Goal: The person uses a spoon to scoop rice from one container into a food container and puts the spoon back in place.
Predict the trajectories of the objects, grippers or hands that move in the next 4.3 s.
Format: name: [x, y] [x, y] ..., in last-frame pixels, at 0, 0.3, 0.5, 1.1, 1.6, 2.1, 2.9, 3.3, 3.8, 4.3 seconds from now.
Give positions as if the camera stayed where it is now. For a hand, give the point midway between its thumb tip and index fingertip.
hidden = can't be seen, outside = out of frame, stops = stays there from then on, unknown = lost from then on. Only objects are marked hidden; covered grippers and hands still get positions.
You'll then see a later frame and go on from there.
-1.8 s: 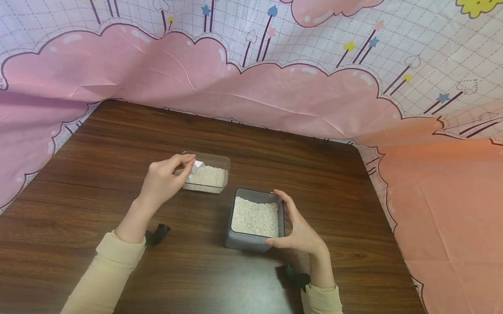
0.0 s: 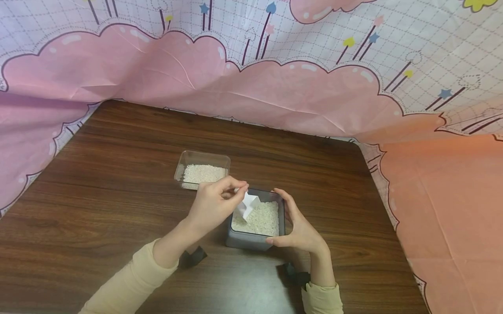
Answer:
white plastic scoop: [248, 204] [246, 204] [246, 205] [247, 206] [246, 203] [246, 200] [239, 190] [220, 176] [195, 159] [193, 166]
left hand: [249, 189] [244, 188] [239, 188] [227, 187] [221, 187] [218, 185] [209, 176] [189, 164] [167, 154] [170, 158]

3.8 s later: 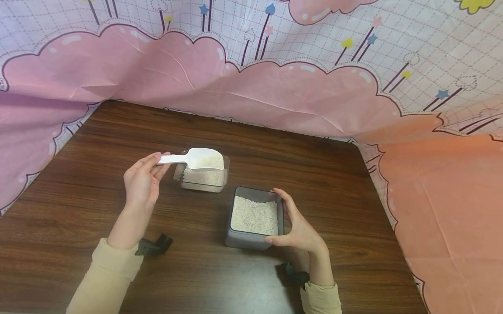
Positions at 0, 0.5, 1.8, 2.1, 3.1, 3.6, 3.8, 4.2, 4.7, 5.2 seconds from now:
white plastic scoop: [195, 159] [193, 166] [194, 166] [195, 163] [232, 181] [245, 201] [247, 208] [245, 206] stops
left hand: [167, 154] [170, 158] [185, 151] [191, 149] [208, 157] [246, 189] [253, 195] [242, 185] [234, 182] [223, 182]

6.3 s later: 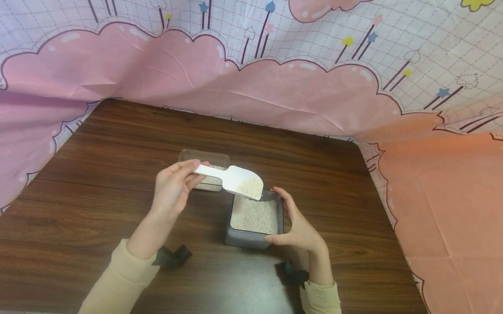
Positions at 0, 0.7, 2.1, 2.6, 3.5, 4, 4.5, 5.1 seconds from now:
white plastic scoop: [233, 178] [197, 153] [201, 164] [206, 154] [236, 181] [245, 197] [248, 204] [243, 201]
left hand: [204, 162] [170, 146] [190, 147] [188, 137] [216, 154] [247, 180] [252, 192] [235, 183]

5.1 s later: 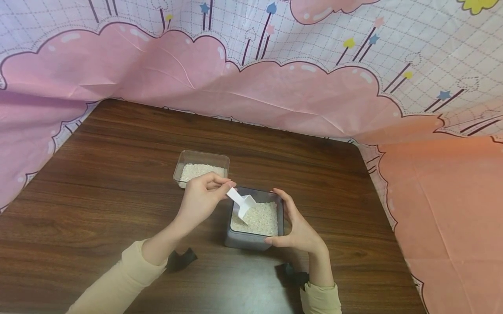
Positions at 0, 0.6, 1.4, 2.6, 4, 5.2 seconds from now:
white plastic scoop: [244, 203] [246, 204] [244, 199] [201, 157] [193, 168] [217, 156]
left hand: [236, 185] [229, 184] [219, 183] [172, 153] [174, 154] [186, 140]

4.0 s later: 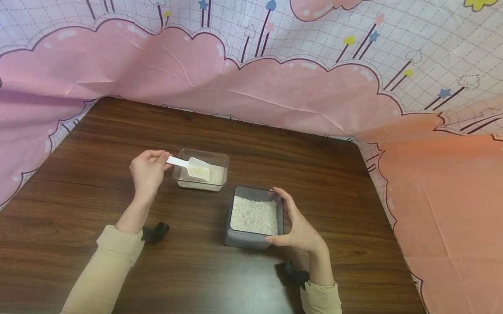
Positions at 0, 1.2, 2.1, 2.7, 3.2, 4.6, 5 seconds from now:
white plastic scoop: [193, 167] [216, 155] [244, 194] [246, 203] [246, 203] [239, 188] [219, 165]
left hand: [173, 153] [184, 139] [234, 167] [243, 181] [236, 180] [210, 171] [188, 155]

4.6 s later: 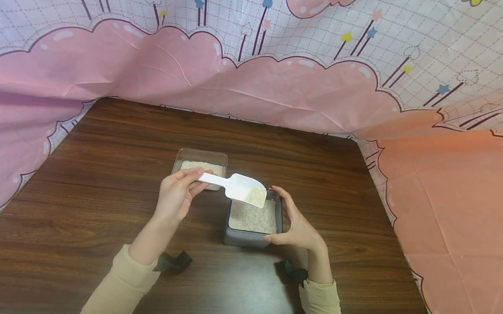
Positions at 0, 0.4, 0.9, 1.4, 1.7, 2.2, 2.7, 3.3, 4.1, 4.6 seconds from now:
white plastic scoop: [237, 187] [216, 164] [192, 154] [193, 162] [194, 165] [200, 164] [197, 159] [215, 163] [237, 187] [244, 200]
left hand: [208, 171] [185, 155] [166, 149] [170, 153] [174, 153] [186, 150] [188, 147] [186, 148] [228, 163] [245, 183]

